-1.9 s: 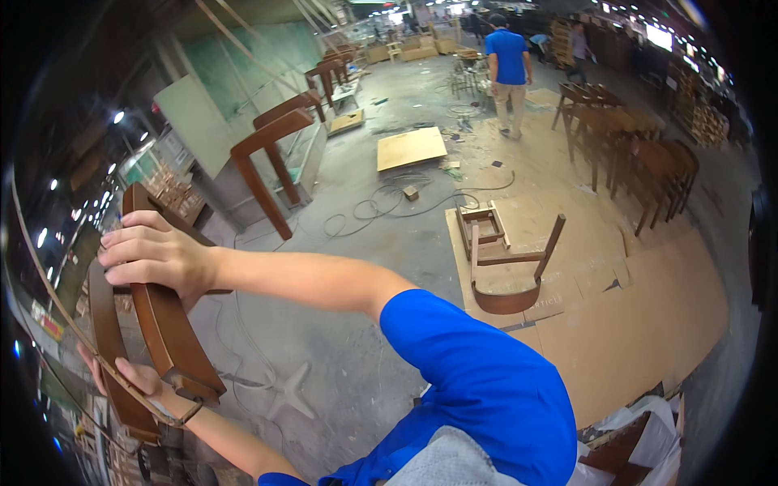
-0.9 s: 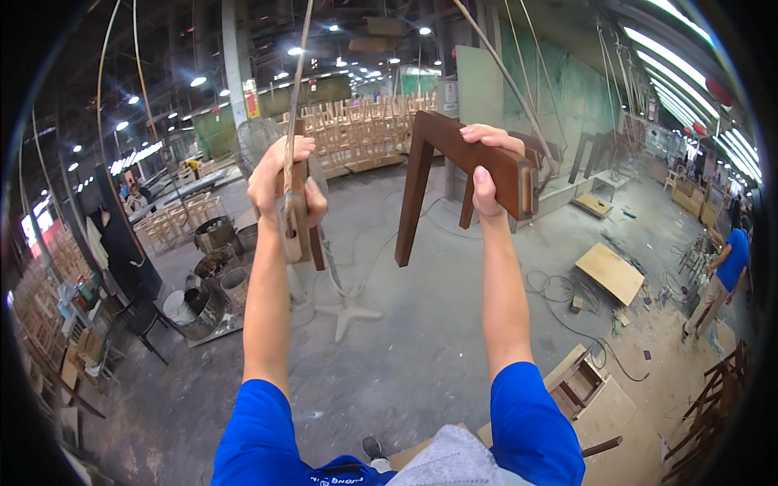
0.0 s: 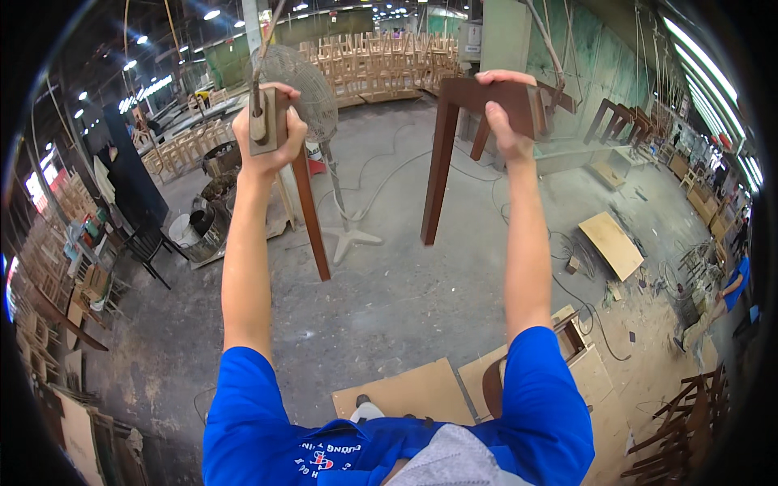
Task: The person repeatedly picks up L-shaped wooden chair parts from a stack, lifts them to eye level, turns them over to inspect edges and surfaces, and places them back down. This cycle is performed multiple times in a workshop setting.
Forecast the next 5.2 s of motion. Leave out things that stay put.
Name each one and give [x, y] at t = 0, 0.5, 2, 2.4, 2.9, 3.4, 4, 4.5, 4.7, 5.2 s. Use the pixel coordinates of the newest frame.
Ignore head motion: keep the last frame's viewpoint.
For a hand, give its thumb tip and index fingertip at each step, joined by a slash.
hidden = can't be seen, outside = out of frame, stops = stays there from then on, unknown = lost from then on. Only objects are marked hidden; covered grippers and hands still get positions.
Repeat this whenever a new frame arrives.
L-shaped brown wooden chair part: [280, 131] [318, 113] hidden hidden hidden hidden hidden hidden hidden hidden
L-shaped brown wooden chair part: [468, 96] [440, 79] hidden hidden hidden hidden hidden hidden hidden hidden
long metal hanging hook: [265, 43] [324, 37] hidden hidden hidden hidden hidden hidden hidden hidden
long metal hanging hook: [547, 43] [497, 50] hidden hidden hidden hidden hidden hidden hidden hidden
left hand: [290, 111]/[289, 90] [326, 105]/[318, 84] outside outside outside outside outside outside outside outside
right hand: [490, 106]/[498, 79] [467, 101]/[480, 82] [365, 389]/[365, 389] [315, 449]/[312, 434] outside outside [264, 478]/[270, 477] outside outside outside

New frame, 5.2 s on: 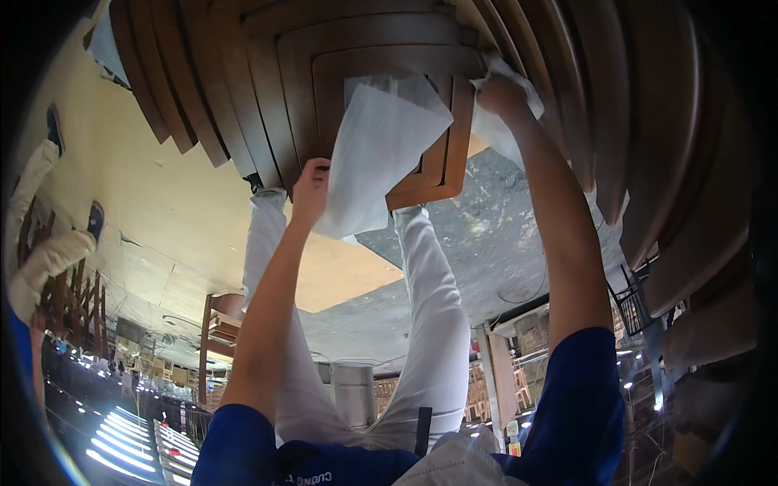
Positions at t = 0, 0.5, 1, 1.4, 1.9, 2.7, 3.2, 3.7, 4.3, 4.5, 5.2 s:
L-shaped brown wooden chair part: [331, 79] [331, 79] [355, 79] [310, 71] [175, 187] outside outside outside outside outside outside
L-shaped brown wooden chair part: hidden hidden hidden hidden [366, 107] outside outside [227, 459] [303, 455] [317, 455] [335, 457]
left hand: [330, 170]/[326, 162] [306, 168]/[305, 166] [330, 186]/[306, 191] [342, 219]/[340, 209] [249, 338]/[279, 295] outside outside/[327, 483] outside outside outside outside
right hand: [480, 96]/[490, 97] [432, 140]/[437, 120] [331, 166]/[367, 160] [358, 154]/[375, 150] [350, 163]/[389, 146] outside outside [239, 455]/[237, 449] [304, 454]/[302, 451] [317, 454]/[310, 455] [330, 459]/[320, 468]

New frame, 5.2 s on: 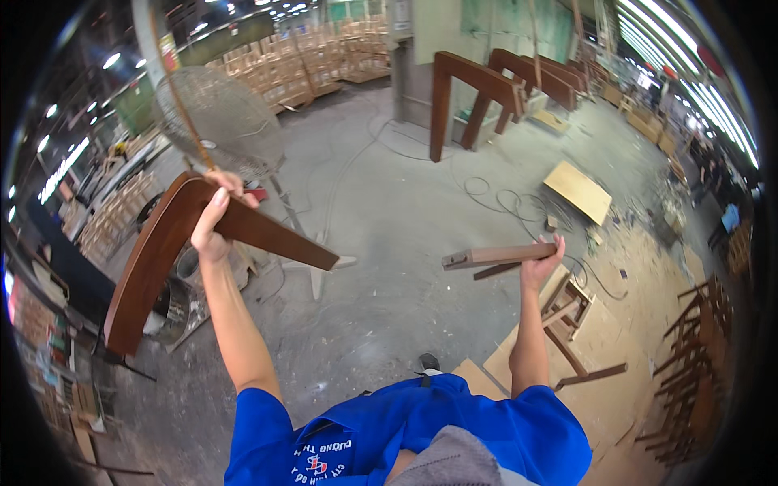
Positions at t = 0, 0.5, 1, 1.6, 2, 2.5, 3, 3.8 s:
L-shaped brown wooden chair part: [186, 204] [161, 238] [151, 257] [149, 248] [152, 247] [156, 238] [158, 237] [299, 203]
L-shaped brown wooden chair part: [517, 254] [409, 162] [310, 77] [290, 76] [303, 73] [320, 61] [327, 58] [404, 32]
long metal hanging hook: [182, 109] [149, 126] [123, 139] [123, 146] [124, 141] [135, 133] [137, 131] [329, 73]
long metal hanging hook: [300, 55] [300, 55] [300, 55] [300, 55] [300, 55] [300, 55] [387, 79] [523, 27]
left hand: [219, 198]/[228, 186] [175, 245]/[193, 235] [157, 279]/[179, 271] [155, 274]/[175, 267] [158, 272]/[178, 264] [160, 265]/[181, 259] [163, 260]/[181, 255] [364, 214]/[363, 194]
right hand: [529, 244]/[559, 234] [384, 148]/[395, 119] [278, 58]/[288, 31] [257, 52]/[270, 24] [269, 47]/[281, 19] [281, 35]/[293, 6] [282, 28]/outside [365, 55]/[379, 41]

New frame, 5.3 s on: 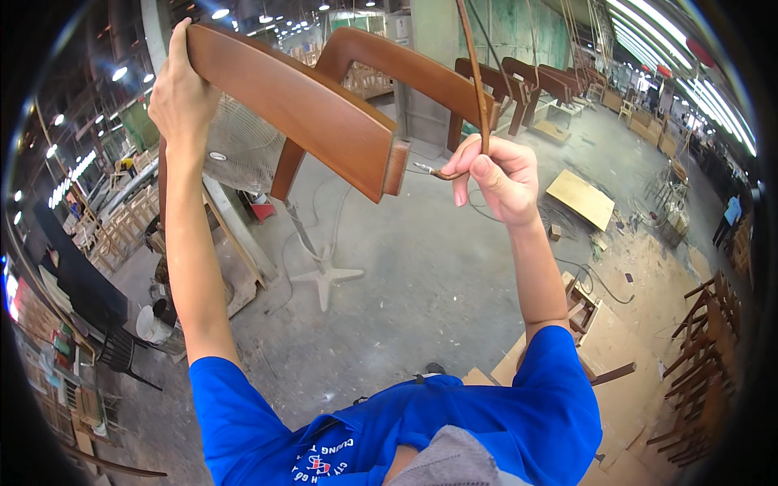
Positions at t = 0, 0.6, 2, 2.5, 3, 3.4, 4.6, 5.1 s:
L-shaped brown wooden chair part: [249, 75] [291, 62] [656, 132] [739, 285] [667, 307] [509, 199] [505, 225] [505, 225]
L-shaped brown wooden chair part: [371, 51] [371, 51] [609, 80] [711, 179] [699, 213] [615, 136] [636, 264] [636, 264]
long metal hanging hook: [477, 79] [436, 77] [374, 7] [374, 37] [390, 76] [357, 76] hidden hidden
long metal hanging hook: [490, 49] [490, 49] [599, 54] [674, 75] [650, 78] [559, 54] hidden hidden
left hand: [212, 61]/[189, 21] [235, 51]/[221, 4] [414, 78]/[434, 33] [462, 93]/[462, 57] [438, 196]/[424, 173] [384, 161]/[374, 129] [415, 413]/[390, 411] outside
right hand: [480, 163]/[456, 169] [431, 151]/[429, 149] [544, 76]/[558, 59] [603, 104]/[612, 83] [581, 141]/[586, 123] [515, 115]/[519, 91] [425, 311]/[420, 306] outside

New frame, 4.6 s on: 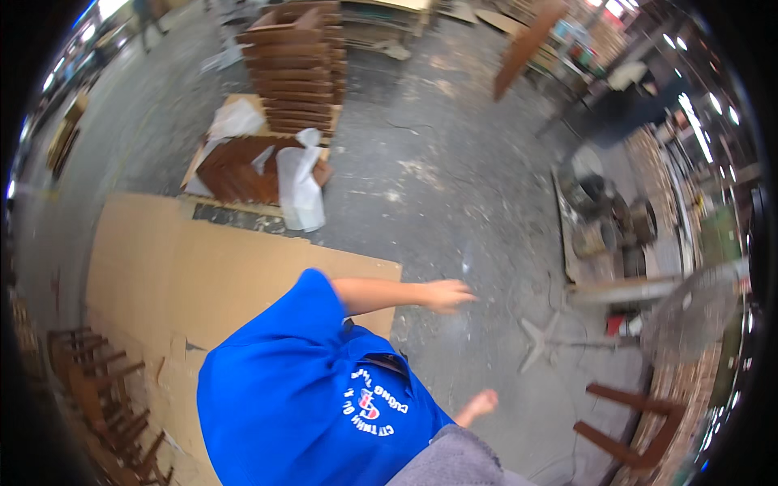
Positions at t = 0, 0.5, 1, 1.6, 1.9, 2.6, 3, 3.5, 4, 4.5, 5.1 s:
L-shaped brown wooden chair part: hidden hidden hidden [248, 179] [248, 167] [236, 157] [254, 165] [388, 164] [506, 235] [574, 206] [641, 255]
L-shaped brown wooden chair part: hidden hidden hidden hidden [253, 164] [235, 146] [260, 156] [400, 172] [511, 268] [575, 408] [633, 428]
left hand: [448, 314]/[469, 300] [201, 305]/[205, 308] [291, 363]/[298, 368] [321, 348]/[334, 358] [313, 336]/[323, 344] [225, 206]/[245, 210] [252, 157]/[272, 166] [381, 163]/[400, 183] [484, 265]/[501, 269] [565, 242]/[606, 236] [667, 291]/[667, 281]
right hand: [488, 391]/[492, 390] [380, 244]/[380, 242] [311, 216]/[322, 211] [268, 210]/[281, 193] [268, 193]/[280, 180] [260, 146]/[268, 149] [265, 199]/[279, 211] [325, 290]/[355, 282] [472, 279]/[469, 286] [548, 394]/[555, 411] [621, 435]/[641, 453]

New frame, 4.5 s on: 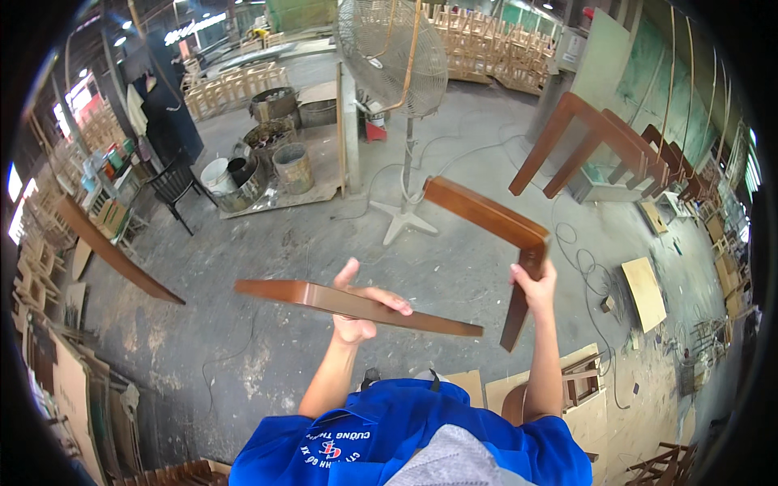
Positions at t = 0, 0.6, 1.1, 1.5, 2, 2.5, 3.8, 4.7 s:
L-shaped brown wooden chair part: [310, 295] [376, 199] [363, 142] [240, 155] [190, 178] [206, 183] [216, 166] [224, 161]
L-shaped brown wooden chair part: [523, 234] [544, 154] [517, 160] [500, 115] [495, 74] [479, 53] [509, 61] [506, 58]
long metal hanging hook: [339, 85] [339, 85] [314, 43] [216, 39] [161, 33] [164, 44] [178, 32] [186, 23]
left hand: [376, 332]/[351, 256] [443, 171]/[421, 159] [437, 136]/[421, 118] [316, 136]/[313, 123] [243, 137]/[255, 135] [263, 119]/[268, 124] [293, 108]/[298, 115] [303, 104]/[305, 109]
right hand: [511, 272]/[524, 257] [546, 164]/[575, 145] [500, 138]/[506, 128] [474, 92]/[488, 79] [475, 48]/[491, 37] [470, 15]/[487, 3] [499, 21]/[517, 8] [503, 21]/[524, 8]

